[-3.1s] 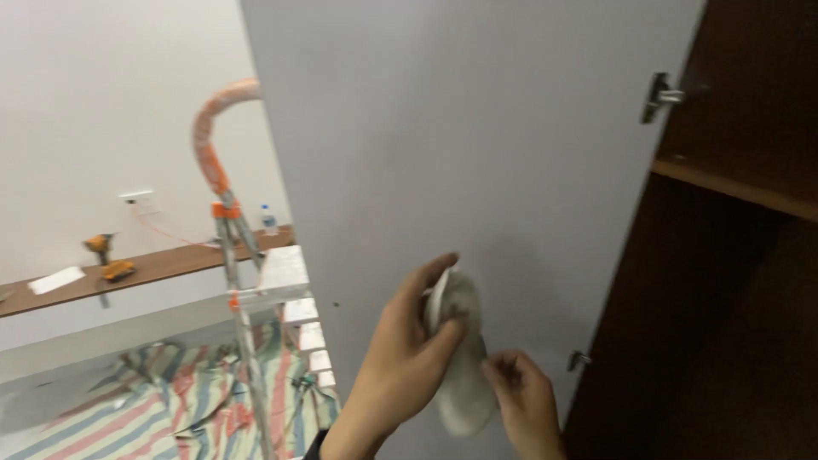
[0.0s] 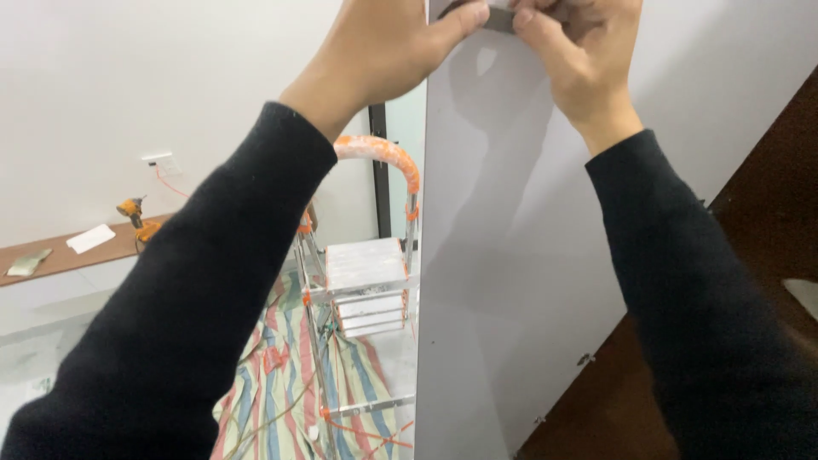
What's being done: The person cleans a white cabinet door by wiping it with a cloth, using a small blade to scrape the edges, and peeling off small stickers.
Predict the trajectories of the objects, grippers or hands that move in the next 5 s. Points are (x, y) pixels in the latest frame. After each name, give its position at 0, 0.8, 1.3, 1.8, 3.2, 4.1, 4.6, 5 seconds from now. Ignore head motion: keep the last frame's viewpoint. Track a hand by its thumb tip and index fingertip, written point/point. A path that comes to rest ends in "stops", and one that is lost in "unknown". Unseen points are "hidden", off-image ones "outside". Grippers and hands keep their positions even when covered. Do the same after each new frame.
small metal blade: (500, 19) (490, 27) (484, 37) (480, 36) outside outside outside outside
left hand: (480, 12)/(466, 18) (478, 19)/(462, 43) (466, 37)/(460, 32) (464, 35)/(457, 33) outside outside outside outside
right hand: (523, 14)/(523, 28) (513, 21)/(512, 38) (503, 34)/(497, 47) (500, 34)/(493, 44) outside outside outside outside

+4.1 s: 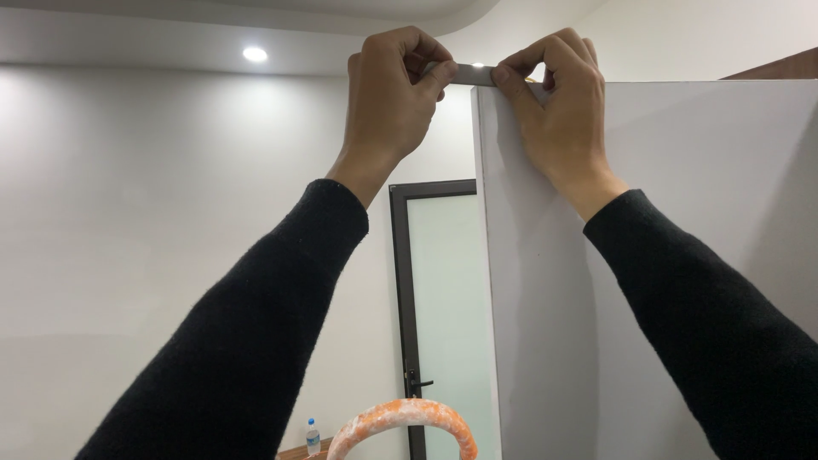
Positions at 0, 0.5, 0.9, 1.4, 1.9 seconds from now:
small metal blade: (474, 75) (471, 80) (470, 90) (467, 107) (468, 116)
left hand: (455, 63)/(454, 73) (451, 71)/(451, 80) (448, 82)/(450, 92) (445, 101)/(446, 110) (444, 111)/(447, 120)
right hand: (501, 67)/(507, 74) (495, 70)/(506, 80) (496, 82)/(506, 85) (495, 97)/(510, 104) (496, 107)/(510, 114)

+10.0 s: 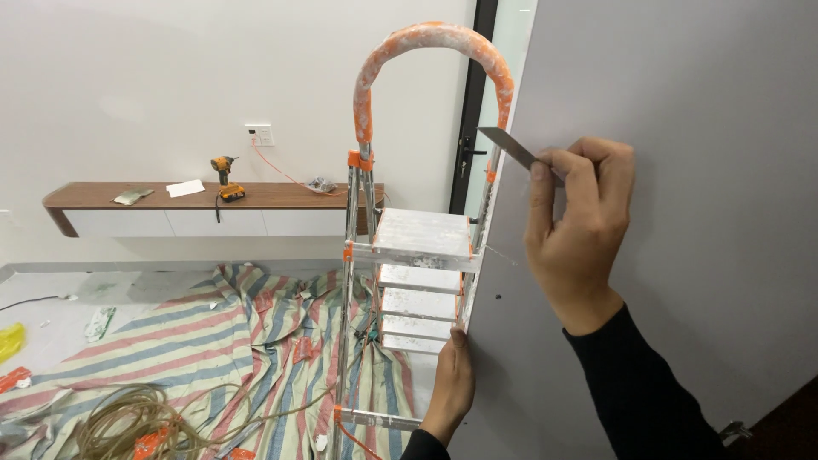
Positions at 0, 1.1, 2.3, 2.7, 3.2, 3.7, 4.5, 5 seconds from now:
small metal blade: (516, 151) (497, 158) (477, 274) (548, 272) (501, 231) (493, 242) (487, 246) (484, 268)
left hand: (455, 325)/(485, 309) (454, 327)/(478, 304) (436, 346)/(460, 316) (417, 331)/(408, 317) (459, 357)/(464, 347) (451, 358)/(463, 354) (440, 363)/(461, 356) (438, 365)/(461, 356)
right hand: (548, 161)/(543, 161) (516, 180)/(511, 172) (515, 284)/(490, 269) (553, 289)/(548, 288) (508, 253)/(515, 220) (500, 256)/(505, 221) (500, 263)/(495, 232) (507, 282)/(490, 254)

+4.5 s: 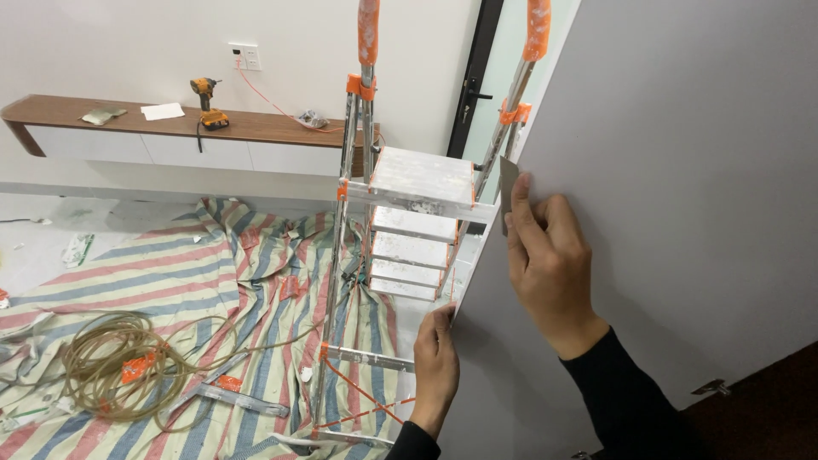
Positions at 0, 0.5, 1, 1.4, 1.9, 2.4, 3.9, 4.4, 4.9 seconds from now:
small metal blade: (507, 193) (500, 217) (528, 228) (504, 228) (501, 228) (488, 250) (477, 219) (488, 224) (489, 205)
left hand: (439, 313)/(459, 306) (436, 314)/(459, 306) (433, 311)/(460, 307) (433, 317)/(457, 310) (434, 317)/(458, 307) (422, 328)/(446, 305) unknown
right hand: (518, 212)/(521, 177) (522, 233)/(511, 202) (534, 246)/(539, 213) (506, 248)/(518, 219) (504, 247)/(514, 218) (504, 263)/(497, 238) (487, 231)/(485, 206) (492, 233)/(488, 214) (497, 216)/(500, 189)

